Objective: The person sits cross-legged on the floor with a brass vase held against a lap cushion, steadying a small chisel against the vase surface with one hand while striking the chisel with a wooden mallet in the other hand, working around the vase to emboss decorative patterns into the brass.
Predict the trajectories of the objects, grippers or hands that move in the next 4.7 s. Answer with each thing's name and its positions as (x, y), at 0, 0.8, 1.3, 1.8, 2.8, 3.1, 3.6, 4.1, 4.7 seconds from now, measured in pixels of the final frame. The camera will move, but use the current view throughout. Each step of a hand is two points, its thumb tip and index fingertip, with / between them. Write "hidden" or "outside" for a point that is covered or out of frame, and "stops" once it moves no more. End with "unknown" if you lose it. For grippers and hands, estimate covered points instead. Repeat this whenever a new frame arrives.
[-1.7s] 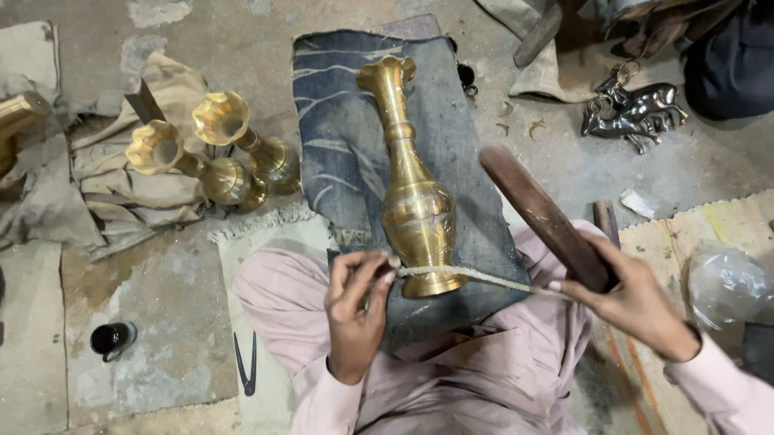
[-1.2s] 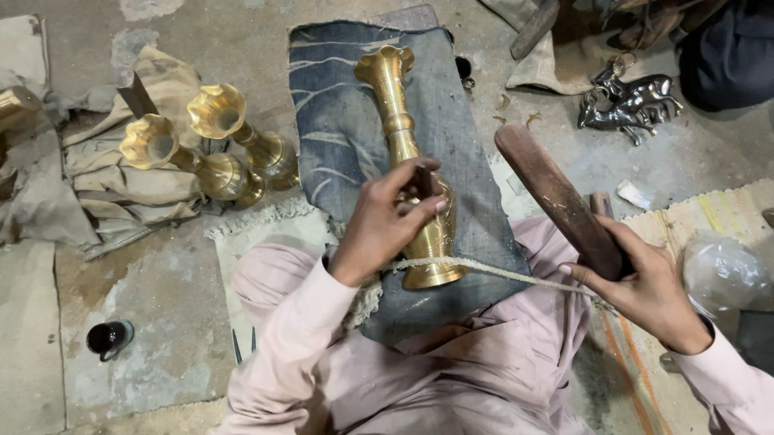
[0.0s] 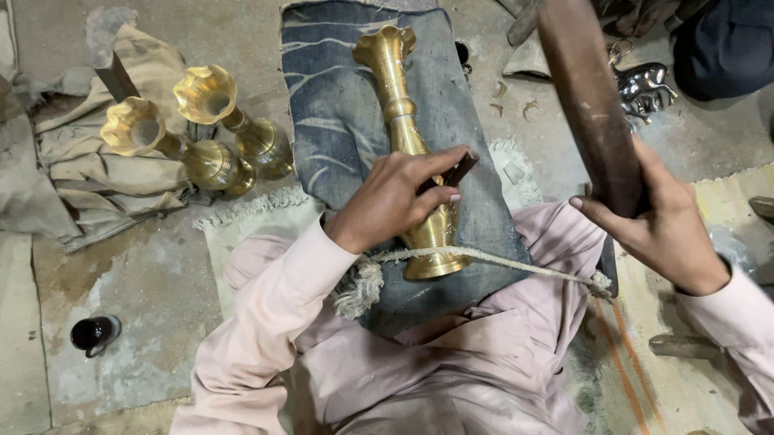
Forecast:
dark wooden mallet stick: (593, 109) (611, 127) (571, 201) (601, 187) (653, 178) (561, 221) (541, 169) (534, 177) (512, 190)
small metal chisel: (455, 172) (468, 181) (475, 193) (474, 198) (469, 214) (463, 216) (431, 201) (432, 201) (428, 218)
left hand: (457, 196)/(467, 148) (464, 206)/(482, 161) (465, 217)/(489, 177) (465, 221)/(486, 193) (458, 233)/(492, 200) (449, 230)/(478, 199) (436, 220)/(437, 199) (436, 223)/(433, 198) (435, 227)/(439, 207)
right hand: (585, 211)/(607, 138) (585, 229)/(610, 164) (574, 241)/(611, 181) (570, 251)/(599, 193) (591, 254)/(620, 204) (602, 250)/(630, 188) (609, 203)/(588, 125) (593, 200)/(568, 133) (578, 204)/(568, 137)

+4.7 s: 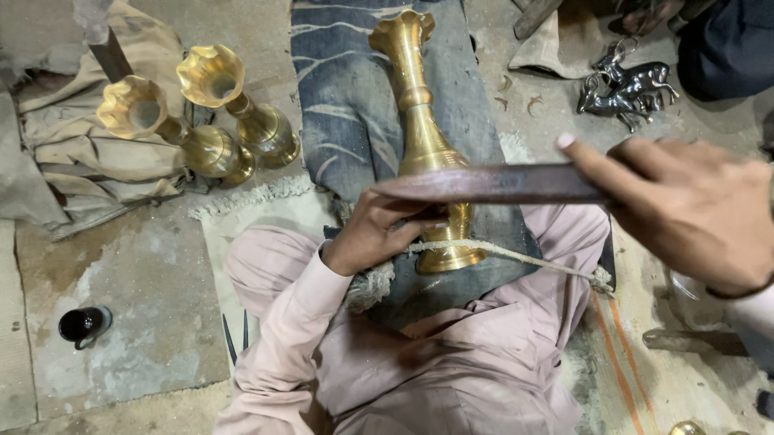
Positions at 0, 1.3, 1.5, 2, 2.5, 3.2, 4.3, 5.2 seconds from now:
dark wooden mallet stick: (520, 185) (539, 176) (515, 202) (534, 186) (528, 167) (446, 167) (438, 177) (427, 182)
small metal chisel: (433, 211) (427, 222) (417, 217) (392, 205) (398, 204) (397, 210) (400, 222) (402, 224)
left hand: (440, 221)/(445, 200) (433, 233)/(437, 212) (426, 236)/(437, 215) (410, 220)/(403, 202) (418, 210)/(402, 195) (417, 213)/(406, 203) (415, 217)/(399, 210) (420, 226)/(406, 228)
right hand: (585, 201)/(579, 133) (584, 211)/(570, 137) (591, 221)/(563, 143) (629, 203)/(596, 145) (640, 160)/(584, 121) (552, 150)/(499, 107) (545, 161)/(480, 101) (572, 158)/(511, 127)

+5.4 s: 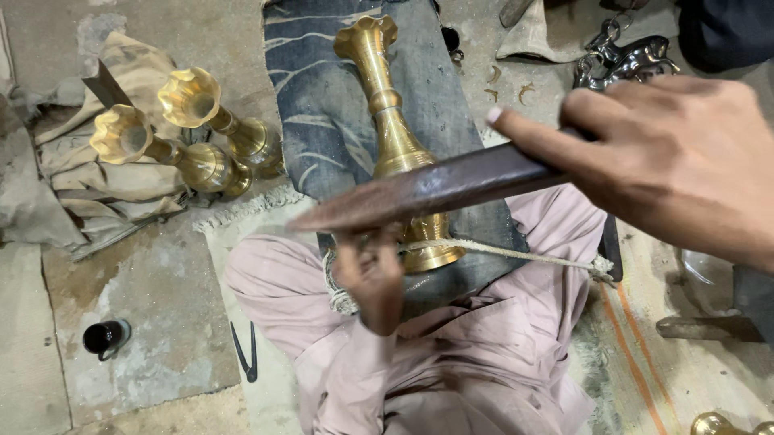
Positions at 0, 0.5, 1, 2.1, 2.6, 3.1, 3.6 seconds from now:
dark wooden mallet stick: (453, 181) (483, 153) (378, 133) (372, 146) (422, 172) (478, 178) (489, 183)
small metal chisel: (390, 221) (375, 215) (381, 216) (386, 219) (391, 225) (357, 233) (325, 241)
left hand: (391, 225)/(367, 212) (394, 210)/(371, 194) (400, 212)/(387, 204) (405, 215)/(393, 209) (412, 220)/(401, 225) (410, 225)/(400, 220) (354, 236)/(324, 227)
right hand: (579, 150)/(511, 119) (599, 128)/(521, 90) (517, 115)/(477, 68) (528, 128)/(447, 99) (521, 131)/(441, 99) (551, 140)/(484, 106) (599, 174)/(566, 112)

